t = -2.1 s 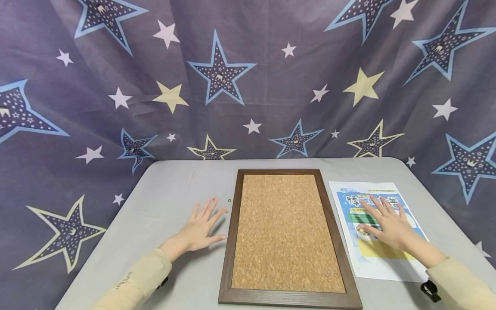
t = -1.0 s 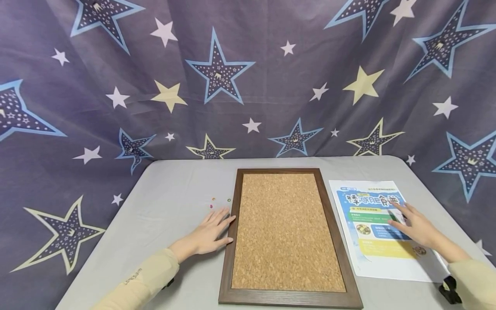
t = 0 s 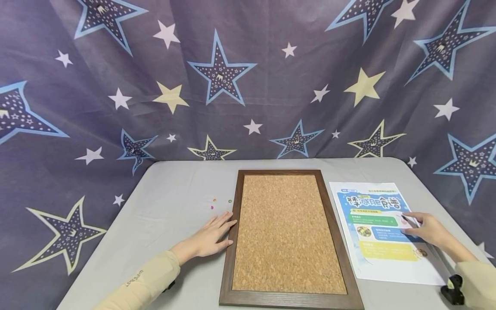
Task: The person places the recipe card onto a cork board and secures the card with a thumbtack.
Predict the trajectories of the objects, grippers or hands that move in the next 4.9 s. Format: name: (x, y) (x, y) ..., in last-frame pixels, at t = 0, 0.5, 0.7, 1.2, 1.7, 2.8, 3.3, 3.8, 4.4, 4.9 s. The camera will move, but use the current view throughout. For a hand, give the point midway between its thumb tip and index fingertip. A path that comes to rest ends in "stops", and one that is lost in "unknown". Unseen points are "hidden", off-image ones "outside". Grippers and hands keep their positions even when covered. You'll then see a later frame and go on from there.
colorful printed recipe sheet: (380, 226) (380, 226) (380, 226) (379, 226) (382, 223) (391, 216) (381, 211) (358, 212) (332, 209) (311, 209)
right hand: (397, 223) (398, 223) (400, 224) (409, 221) (413, 219) (423, 212) (407, 207) (384, 207) (358, 205) (337, 204)

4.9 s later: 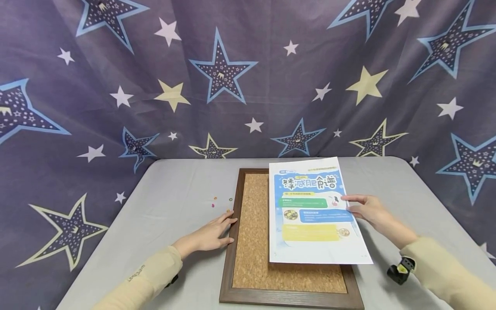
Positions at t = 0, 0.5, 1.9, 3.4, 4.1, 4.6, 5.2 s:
colorful printed recipe sheet: (312, 208) (296, 213) (287, 224) stops
right hand: (338, 204) (322, 208) (312, 216) (312, 220) (312, 217) (310, 224) (310, 229)

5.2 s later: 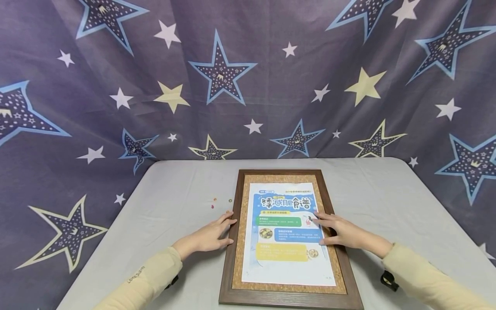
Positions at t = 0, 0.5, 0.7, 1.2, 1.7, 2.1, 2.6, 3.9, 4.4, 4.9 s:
orange thumbtack: (228, 212) (228, 212) (228, 212) (228, 212) (228, 212) (228, 212) (228, 212) (227, 210) (238, 202) (256, 195)

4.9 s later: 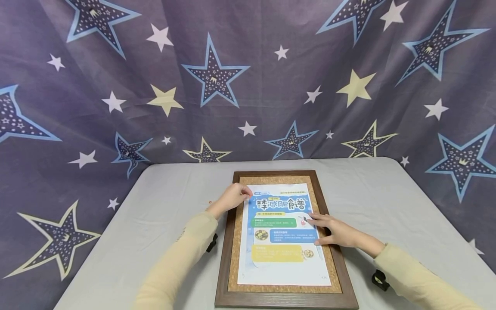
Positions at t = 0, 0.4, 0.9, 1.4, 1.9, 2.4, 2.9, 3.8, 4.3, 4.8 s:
orange thumbtack: (250, 196) (262, 193) (282, 191) (298, 193) (304, 192) stops
left hand: (246, 196) (258, 192) (277, 191) (294, 192) (300, 191) stops

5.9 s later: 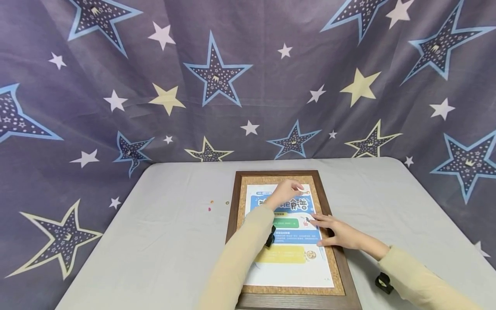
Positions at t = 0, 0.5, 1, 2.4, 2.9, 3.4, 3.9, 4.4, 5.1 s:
left hand: (297, 191) (283, 188) (268, 188) (228, 196) (224, 200) stops

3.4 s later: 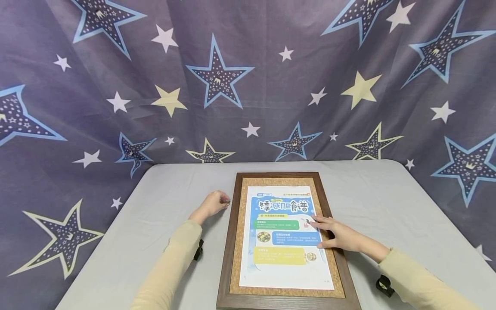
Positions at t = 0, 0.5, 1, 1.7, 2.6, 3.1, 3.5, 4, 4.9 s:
dark green thumbtack: (228, 203) (228, 204) (228, 204) (228, 202) (231, 196) (238, 193) (244, 193) (249, 194) (252, 196)
left hand: (224, 203) (224, 204) (224, 204) (223, 201) (227, 195) (234, 192) (241, 190) (244, 191) (247, 194)

